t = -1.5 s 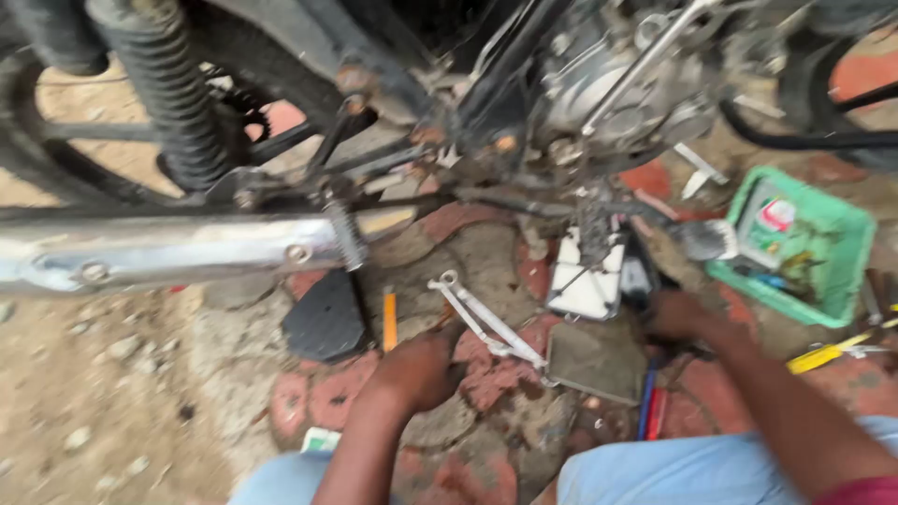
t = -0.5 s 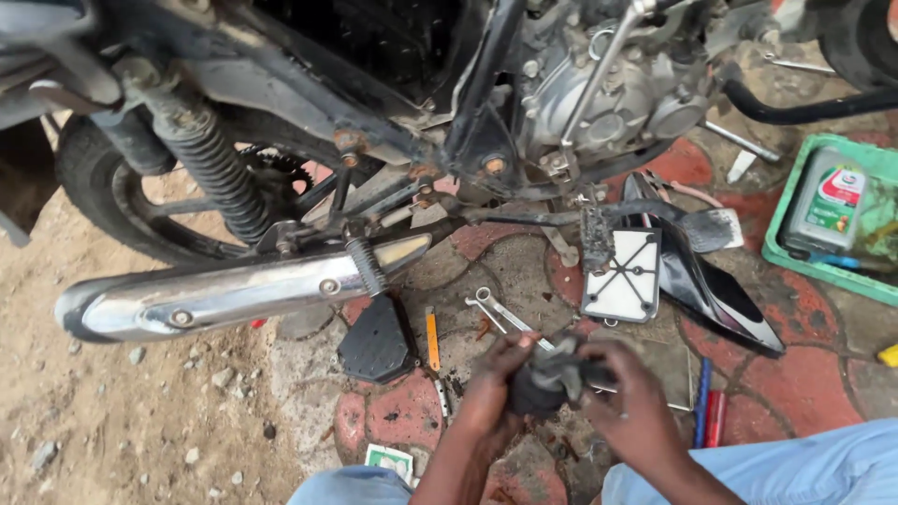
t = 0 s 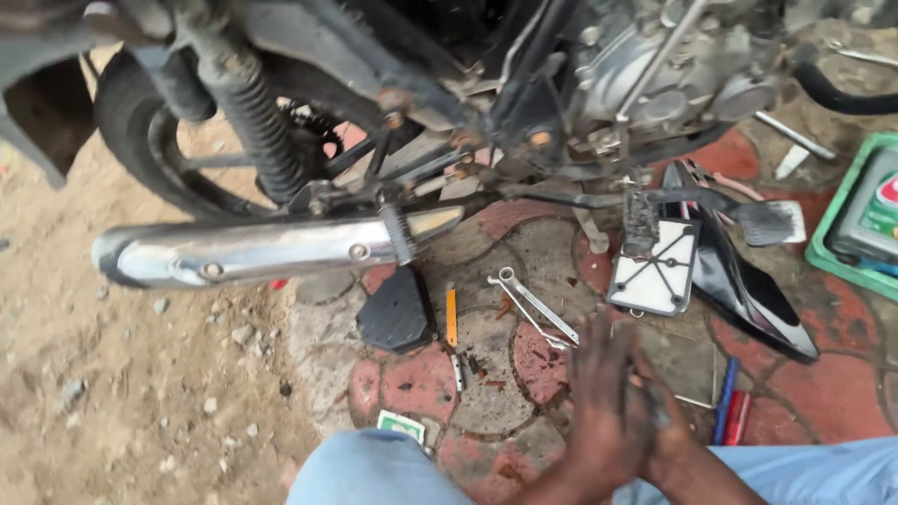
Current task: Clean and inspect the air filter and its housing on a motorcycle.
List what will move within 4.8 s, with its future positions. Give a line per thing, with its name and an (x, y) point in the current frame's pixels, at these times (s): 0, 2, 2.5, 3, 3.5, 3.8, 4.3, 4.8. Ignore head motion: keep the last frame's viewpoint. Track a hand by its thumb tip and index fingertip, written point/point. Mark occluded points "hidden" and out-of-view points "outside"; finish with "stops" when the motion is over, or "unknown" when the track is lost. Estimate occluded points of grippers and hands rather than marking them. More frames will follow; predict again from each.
black plastic air filter cover: (394, 313) (410, 348) (315, 325) (378, 375) (281, 368) (243, 326) (533, 316) (526, 363)
dark cleaning rag: (641, 414) (562, 392) (592, 410) (586, 412) (557, 398) (553, 392) (576, 384) (549, 308)
left hand: (633, 385)/(614, 326) (355, 366)/(365, 363) (336, 390)/(310, 340) (368, 406)/(382, 373) (272, 443)/(246, 364) (199, 458)/(141, 363) (538, 397)/(480, 311) (525, 403)/(482, 321)
right hand: (637, 344)/(592, 334) (566, 401)/(568, 380) (587, 403)/(584, 390) (585, 399)/(582, 389) (567, 411)/(559, 375) (567, 389)/(557, 369) (613, 376)/(588, 351) (547, 326)/(545, 290)

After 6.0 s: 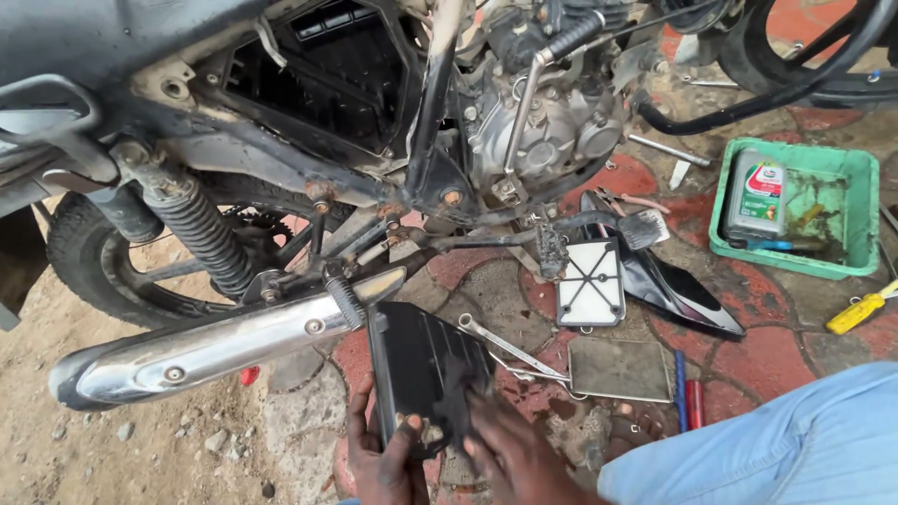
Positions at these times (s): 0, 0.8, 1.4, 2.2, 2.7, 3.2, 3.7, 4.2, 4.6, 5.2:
black plastic air filter cover: (421, 368) (424, 371) (440, 370) (438, 371) (431, 372) (431, 372) (427, 358) (405, 362) (419, 365) (430, 365)
dark cleaning rag: (460, 400) (478, 393) (477, 329) (474, 319) (461, 313) (462, 314) (466, 378) (481, 386) (500, 373) (510, 401)
left hand: (420, 418)/(375, 380) (426, 426)/(385, 372) (433, 434)/(389, 370) (425, 439)/(389, 372) (422, 439)/(384, 373) (425, 443)/(387, 371) (413, 438)/(375, 369) (410, 437)/(357, 375) (407, 440)/(360, 376) (413, 443)/(365, 373)
right hand: (476, 428)/(463, 386) (487, 369)/(477, 349) (495, 360)/(475, 328) (509, 366)/(475, 347) (499, 356)/(466, 330) (495, 357)/(464, 334) (493, 441)/(463, 409) (484, 403)/(483, 378) (509, 382)/(492, 357) (527, 420)/(511, 390)

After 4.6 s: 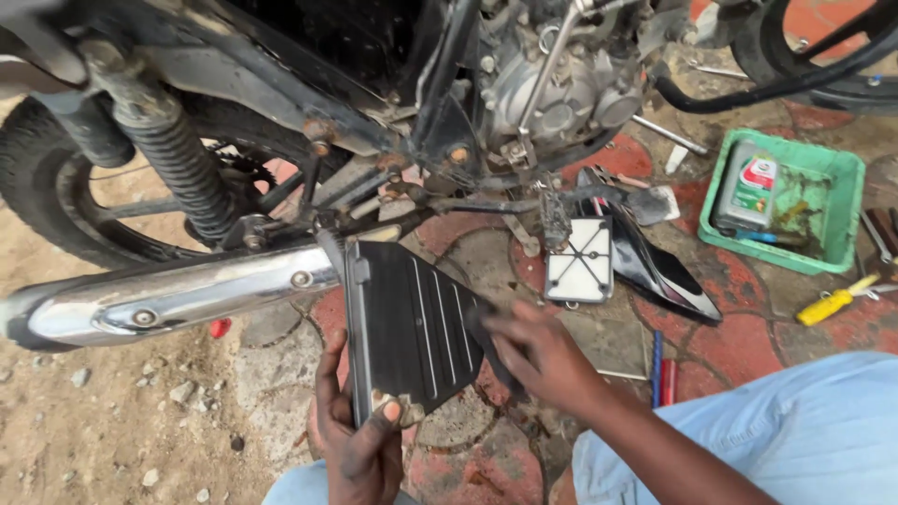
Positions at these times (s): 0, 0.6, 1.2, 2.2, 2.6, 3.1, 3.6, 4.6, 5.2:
black plastic air filter cover: (410, 327) (422, 327) (451, 344) (455, 364) (462, 310) (440, 314) (430, 316) (472, 374) (455, 354)
dark cleaning rag: (490, 341) (497, 369) (489, 332) (460, 275) (455, 383) (443, 392) (446, 383) (499, 384) (476, 411)
left hand: (397, 403)/(344, 335) (402, 406)/(350, 332) (472, 431)/(391, 327) (481, 429)/(401, 330) (491, 422)/(403, 337) (479, 417)/(386, 335) (483, 419)/(391, 325) (492, 439)/(428, 341) (471, 435)/(409, 333)
right hand: (498, 350)/(482, 324) (513, 389)/(498, 359) (467, 277)/(480, 262) (453, 276)/(452, 256) (440, 361)/(437, 334) (432, 387)/(428, 357) (450, 385)/(434, 350) (496, 402)/(488, 370) (475, 412)/(458, 383)

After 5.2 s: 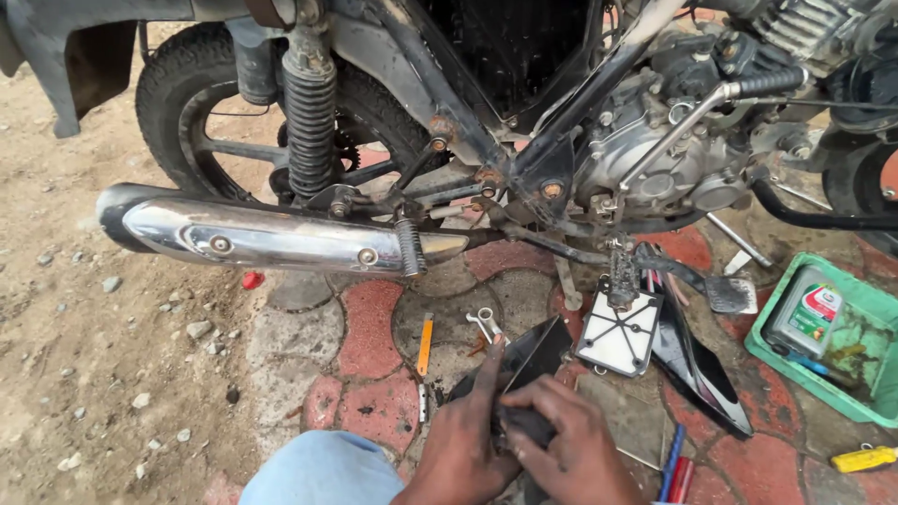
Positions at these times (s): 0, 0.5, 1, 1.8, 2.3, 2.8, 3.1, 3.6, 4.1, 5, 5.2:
black plastic air filter cover: (525, 368) (523, 377) (529, 371) (523, 387) (544, 386) (532, 368) (502, 379) (502, 379) (472, 402) (470, 359) (477, 363)
dark cleaning rag: (526, 428) (544, 426) (523, 431) (526, 454) (531, 459) (505, 427) (573, 314) (577, 339) (497, 392) (524, 368) (549, 360)
left hand: (515, 449)/(489, 333) (520, 450)/(482, 333) (509, 443)/(476, 333) (508, 442)/(483, 344) (526, 468)/(497, 347) (507, 460)/(468, 341) (496, 439)/(440, 325) (490, 442)/(444, 333) (505, 437)/(461, 340) (429, 378)/(412, 353) (428, 380)/(413, 355)
right hand: (524, 429)/(516, 396) (528, 399)/(524, 378) (508, 417)/(512, 400) (526, 453)/(518, 414) (539, 435)/(537, 407) (512, 419)/(510, 400) (562, 308)/(566, 303) (561, 335)/(552, 318) (491, 384)/(494, 368) (520, 343)/(524, 312) (533, 345)/(547, 307)

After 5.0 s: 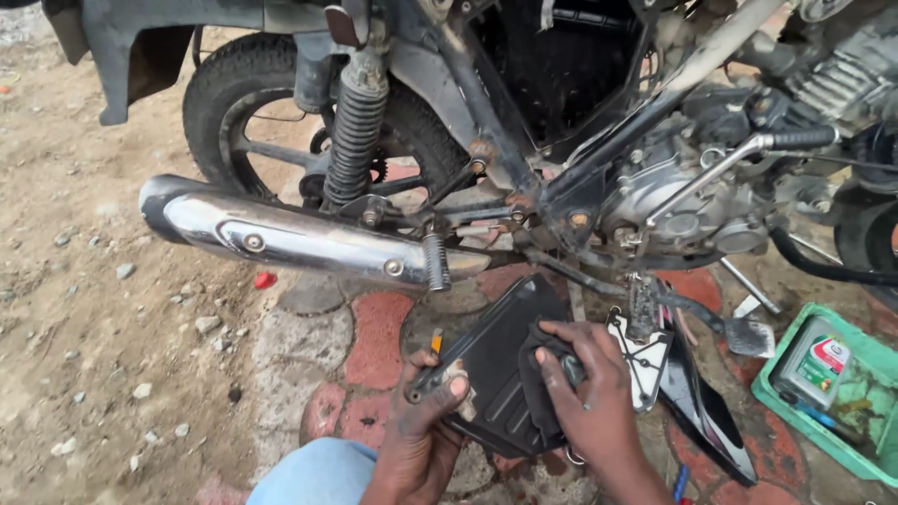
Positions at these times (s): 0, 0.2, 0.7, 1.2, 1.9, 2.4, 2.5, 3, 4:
black plastic air filter cover: (498, 365) (501, 369) (522, 365) (522, 362) (451, 321) (449, 316) (451, 307) (444, 309) (428, 299)
dark cleaning rag: (547, 379) (569, 374) (589, 368) (588, 350) (572, 400) (531, 387) (541, 364) (526, 372) (502, 403)
left hand: (459, 380)/(440, 354) (459, 381)/(441, 356) (452, 370)/(450, 350) (438, 371)/(459, 321) (449, 371)/(448, 355) (465, 391)/(459, 340) (465, 389)/(457, 339) (459, 372)/(455, 348) (430, 366)/(452, 348)
right hand: (546, 354)/(551, 325) (555, 358)/(570, 322) (569, 355)/(597, 311) (573, 338)/(591, 296) (567, 382)/(581, 358) (521, 364)/(532, 350) (528, 357)/(540, 341) (511, 362)/(518, 351) (476, 390)/(485, 378)

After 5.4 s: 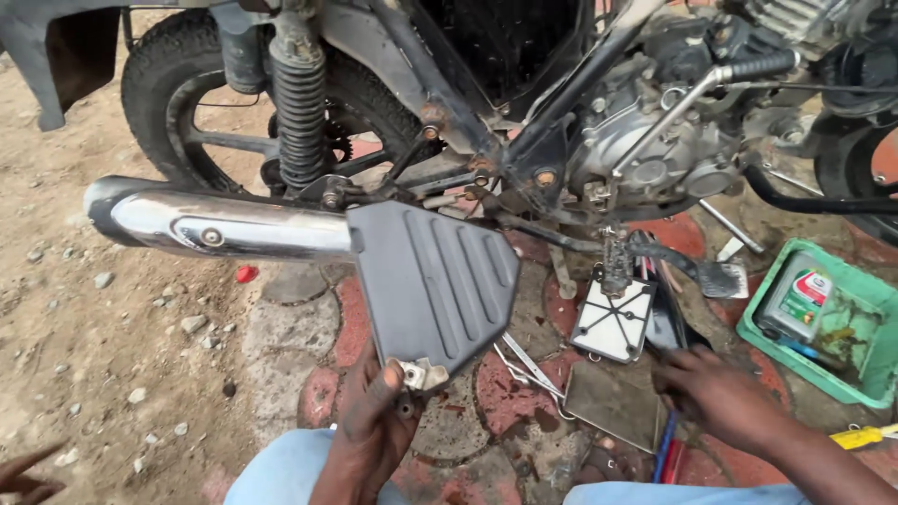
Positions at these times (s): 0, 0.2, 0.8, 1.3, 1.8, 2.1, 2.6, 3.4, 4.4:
black plastic air filter cover: (431, 285) (457, 285) (499, 300) (547, 376) (546, 384) (541, 383) (536, 377) (516, 403) (724, 302)
dark cleaning rag: (679, 393) (684, 412) hidden hidden (718, 413) (718, 413) (718, 413) (718, 413) hidden
left hand: (396, 366)/(405, 318) (447, 390)/(429, 304) (485, 411)/(455, 324) (450, 357)/(487, 366) (474, 357)/(468, 358) (520, 418)/(491, 343) (463, 377)/(426, 305) (401, 346)/(431, 347) (424, 336)/(426, 329)
right hand: (683, 407)/(658, 385) (680, 420)/(650, 385) (650, 430)/(623, 388) (635, 346)/(600, 345) (594, 364)/(580, 371) (590, 379)/(571, 382) (591, 446)/(605, 400) (575, 472)/(587, 446) (771, 340)/(732, 305)

